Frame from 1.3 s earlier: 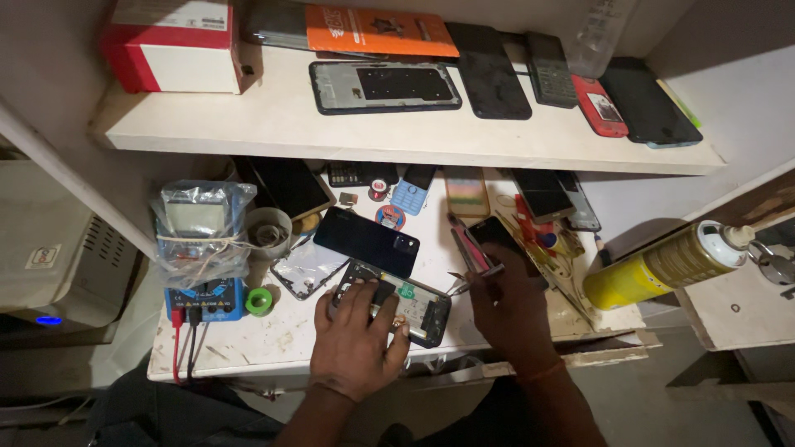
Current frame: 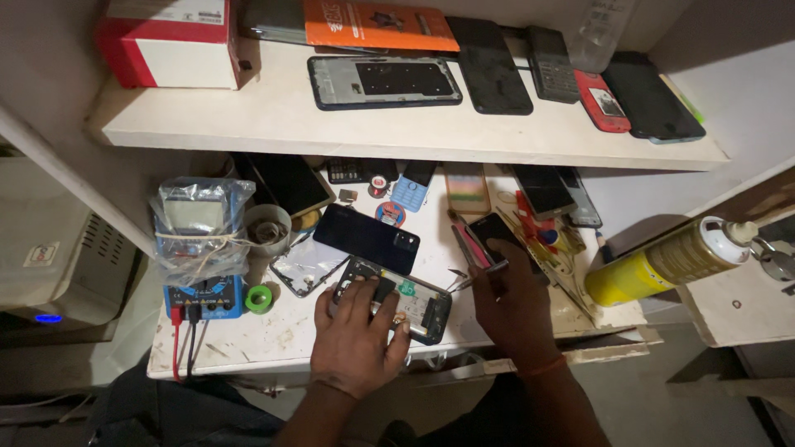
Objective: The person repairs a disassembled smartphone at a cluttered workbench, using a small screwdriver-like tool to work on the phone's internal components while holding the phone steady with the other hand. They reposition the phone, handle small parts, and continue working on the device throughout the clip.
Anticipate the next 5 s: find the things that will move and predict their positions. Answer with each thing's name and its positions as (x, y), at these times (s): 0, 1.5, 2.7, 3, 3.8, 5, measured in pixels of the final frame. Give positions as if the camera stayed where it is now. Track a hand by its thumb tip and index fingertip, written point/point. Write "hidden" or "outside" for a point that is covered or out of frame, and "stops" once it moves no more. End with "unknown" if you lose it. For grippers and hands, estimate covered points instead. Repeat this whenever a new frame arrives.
slim metal precision tool: (478, 276) (470, 280) (484, 291) stops
left hand: (402, 327)/(391, 295) (416, 339)/(442, 297) (412, 336)/(430, 303) (411, 337)/(427, 301) stops
right hand: (473, 273)/(493, 245) (462, 278)/(483, 246) (476, 287)/(503, 263) (472, 288)/(500, 265) (473, 290)/(501, 268) (477, 280)/(502, 259)

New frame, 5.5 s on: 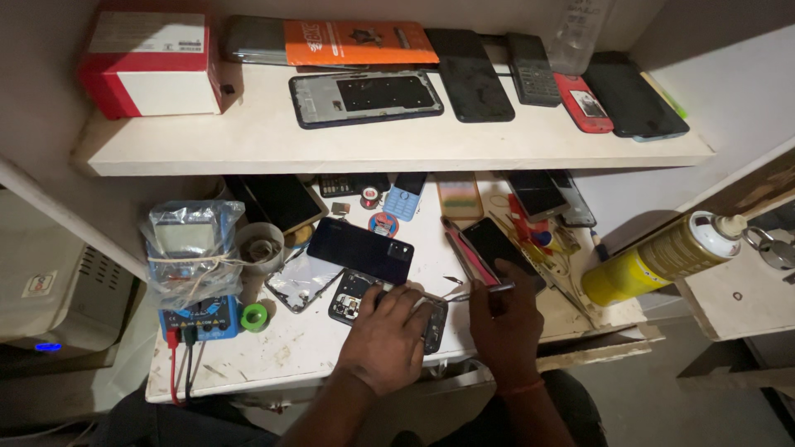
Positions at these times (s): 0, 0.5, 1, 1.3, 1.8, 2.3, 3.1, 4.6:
slim metal precision tool: (482, 292) (484, 292) (485, 294) (484, 293) (481, 292) (478, 293) (477, 293) (456, 282)
right hand: (477, 282)/(498, 263) (477, 285)/(500, 265) (479, 283)/(500, 266) (479, 284)/(503, 265) (473, 285)/(496, 263) (468, 289)/(492, 266) (467, 290)/(488, 264) (442, 287)/(454, 267)

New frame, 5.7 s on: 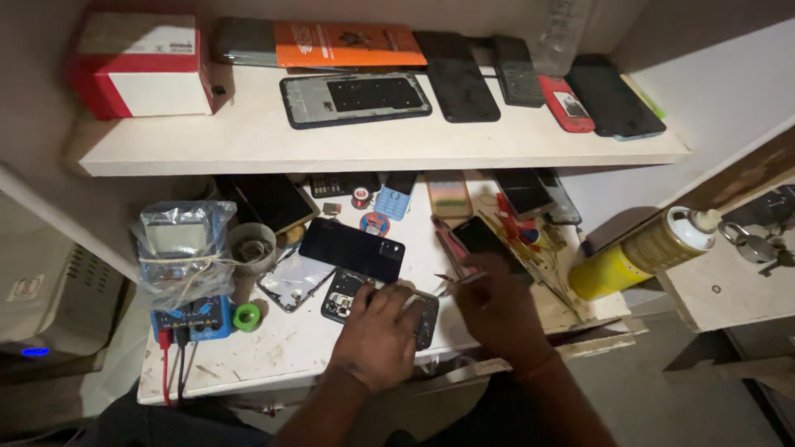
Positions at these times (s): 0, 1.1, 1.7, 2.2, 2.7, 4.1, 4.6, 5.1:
slim metal precision tool: (462, 282) (482, 290) (484, 291) (486, 290) (491, 307) (466, 323) stops
left hand: (410, 341)/(417, 303) (349, 267)/(348, 222) (350, 301)/(343, 267) (381, 354)/(354, 308) (383, 352)/(358, 309) (399, 329)/(343, 271) (411, 333)/(342, 269) (417, 336)/(346, 260)
right hand: (456, 285)/(470, 260) (480, 296)/(497, 288) (480, 295)/(500, 287) (482, 293)/(501, 285) (483, 307)/(506, 295) (458, 326)/(475, 298) stops

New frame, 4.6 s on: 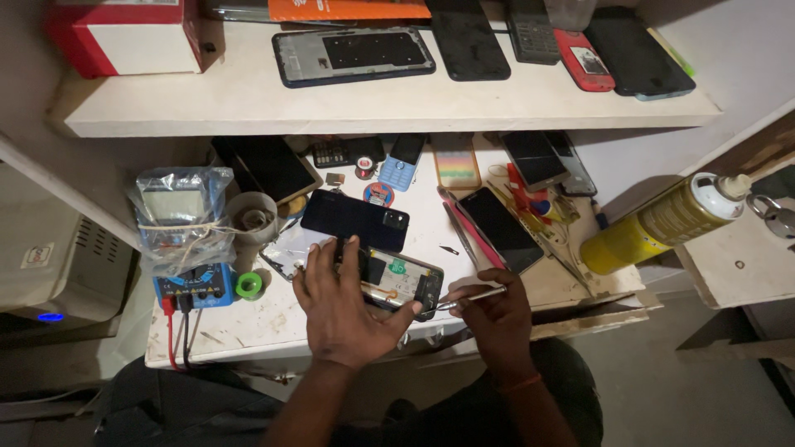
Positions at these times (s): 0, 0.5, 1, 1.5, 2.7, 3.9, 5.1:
left hand: (416, 305)/(347, 241) (422, 308)/(351, 232) (418, 309)/(359, 239) (413, 311)/(371, 251) (400, 320)/(370, 256) (409, 330)/(388, 270) (395, 339)/(415, 305)

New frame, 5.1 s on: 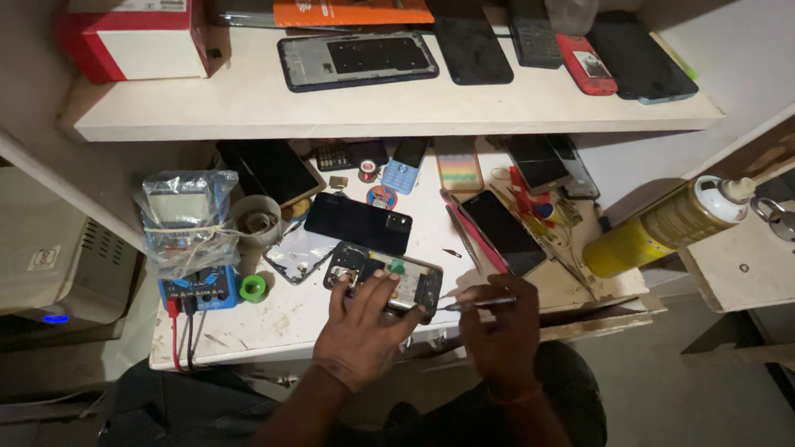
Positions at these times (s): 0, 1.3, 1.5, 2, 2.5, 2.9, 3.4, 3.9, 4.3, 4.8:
slim metal precision tool: (479, 303) (456, 303) (441, 288) hidden hidden hidden hidden hidden hidden (462, 282)
left hand: (398, 342)/(418, 308) (400, 340)/(418, 311) (401, 343)/(416, 312) (401, 342)/(417, 308) (401, 343)/(417, 309) (402, 343)/(419, 304) (401, 344)/(419, 306) (401, 345)/(419, 306) (399, 346)/(418, 307) (357, 296)/(355, 273)
right hand: (463, 304)/(475, 287) (442, 305)/(455, 283) (435, 300)/(444, 281) (426, 295)/(444, 276) (425, 294)/(439, 278) (427, 299)/(442, 281) (429, 297)/(431, 277) (432, 295)/(443, 277) (427, 298)/(436, 274) (450, 290)/(466, 267)

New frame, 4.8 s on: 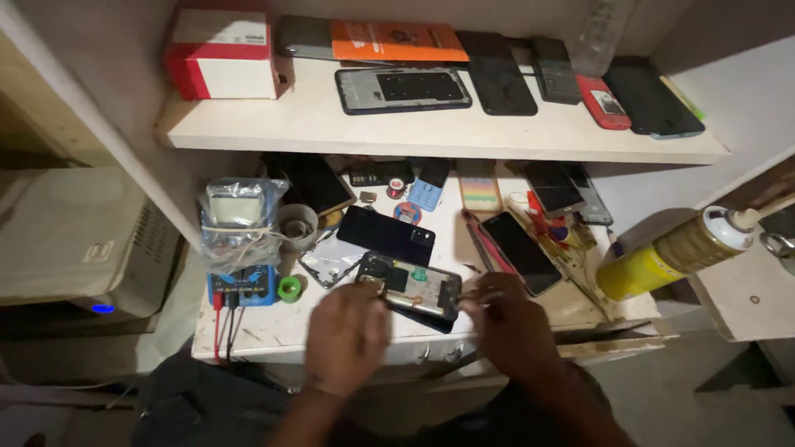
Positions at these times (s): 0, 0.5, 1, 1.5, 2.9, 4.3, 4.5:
slim metal precision tool: (478, 298) (492, 298) (479, 309) (468, 316) (426, 313) stops
left hand: (378, 305)/(377, 283) (345, 289)/(342, 286) (346, 290)/(338, 283) (353, 292)/(346, 279) (365, 296)/(376, 309) (373, 292)/(385, 301) (365, 291)/(385, 296)
right hand: (466, 304)/(483, 283) (479, 295)/(500, 274) (469, 303)/(488, 284) (460, 309)/(475, 290) (425, 318)/(437, 307) stops

